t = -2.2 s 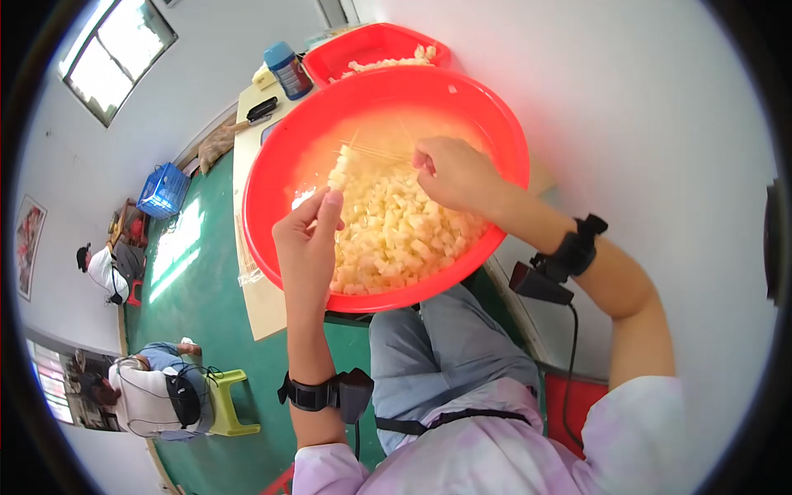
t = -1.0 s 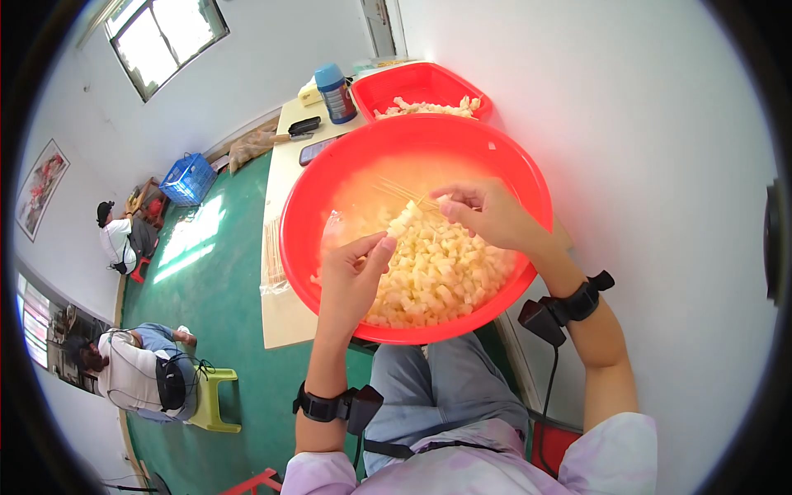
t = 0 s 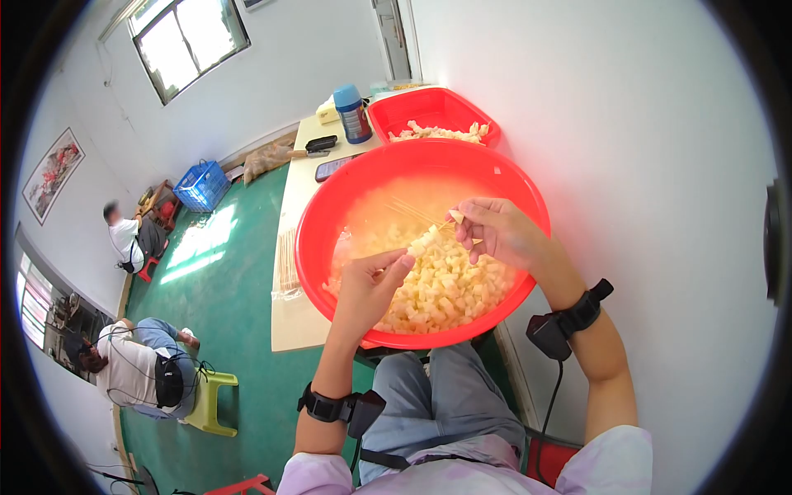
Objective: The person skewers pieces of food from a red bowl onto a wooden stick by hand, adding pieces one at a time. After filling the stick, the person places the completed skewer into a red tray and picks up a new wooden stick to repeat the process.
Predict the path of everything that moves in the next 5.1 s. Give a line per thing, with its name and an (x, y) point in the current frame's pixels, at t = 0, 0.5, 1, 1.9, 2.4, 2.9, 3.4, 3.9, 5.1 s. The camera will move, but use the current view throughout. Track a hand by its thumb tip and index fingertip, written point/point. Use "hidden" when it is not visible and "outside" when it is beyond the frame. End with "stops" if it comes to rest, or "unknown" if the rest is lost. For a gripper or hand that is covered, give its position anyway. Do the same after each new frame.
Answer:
wooden skewer with pale food cubes: (420, 245) (423, 247) (424, 249) (422, 249) (418, 245) (415, 247) (381, 224) (369, 224) (416, 246)
pale yellow food cube: (455, 217) (458, 219) (457, 223) (451, 221) (443, 215) (431, 224) (389, 194) (371, 194) (432, 227)
left hand: (410, 259)/(409, 254) (411, 261)/(410, 256) (413, 264)/(411, 258) (411, 261)/(411, 257) (404, 258)/(411, 267) (403, 259)/(411, 266) (381, 244)/(384, 235) (370, 239)/(377, 236) (406, 259)/(408, 265)
right hand: (467, 204)/(452, 218) (464, 209)/(453, 223) (463, 210)/(456, 222) (457, 220)/(444, 217) (454, 217)/(441, 212) (442, 227)/(426, 219) (444, 223)/(445, 218) (460, 260)/(457, 256) (454, 218)/(442, 212)

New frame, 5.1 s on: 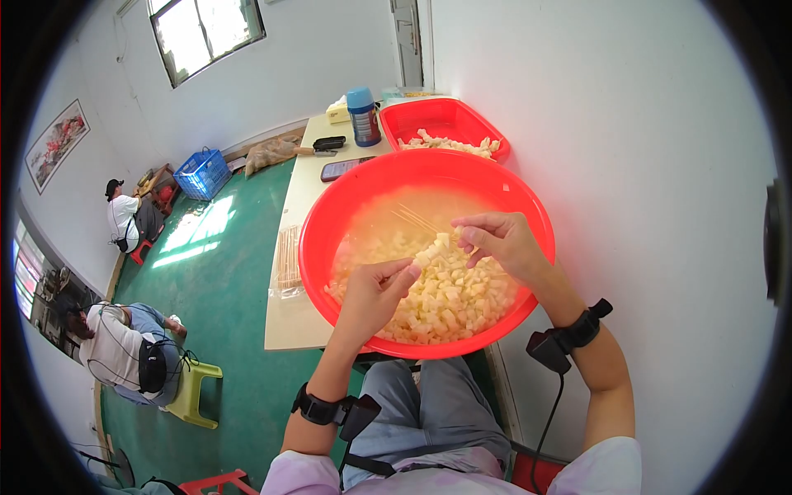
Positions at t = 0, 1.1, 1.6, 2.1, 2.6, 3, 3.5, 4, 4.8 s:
wooden skewer with pale food cubes: (426, 256) (368, 236) (369, 244) (397, 210) (413, 191) (426, 189) (475, 155) (471, 122) hidden
pale yellow food cube: (443, 239) (353, 197) (328, 226) (356, 191) (377, 173) (396, 171) hidden hidden hidden
pale yellow food cube: (459, 231) (352, 185) (319, 217) (346, 187) (368, 169) (387, 167) hidden hidden hidden
left hand: (416, 269)/(415, 275) (373, 246)/(381, 236) (381, 246)/(375, 233) (402, 260)/(409, 253) (407, 268)/(413, 280) (407, 269)/(412, 283) (409, 272)/(411, 288) (406, 272)/(408, 287) (402, 271)/(404, 278)
right hand: (467, 231)/(455, 225) (452, 236)/(451, 220) (433, 285)/(435, 281) (454, 242)/(450, 247) (466, 222)/(456, 231) (476, 214)/(463, 230) (519, 169)/(507, 184) (486, 127)/(484, 130) (488, 213)/(491, 194)

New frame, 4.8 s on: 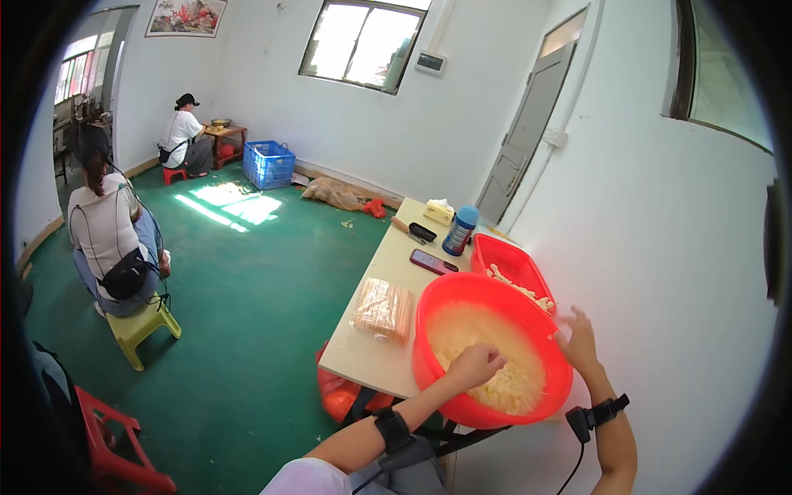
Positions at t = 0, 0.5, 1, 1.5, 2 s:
right hand: (550, 346)/(555, 336) outside outside outside outside

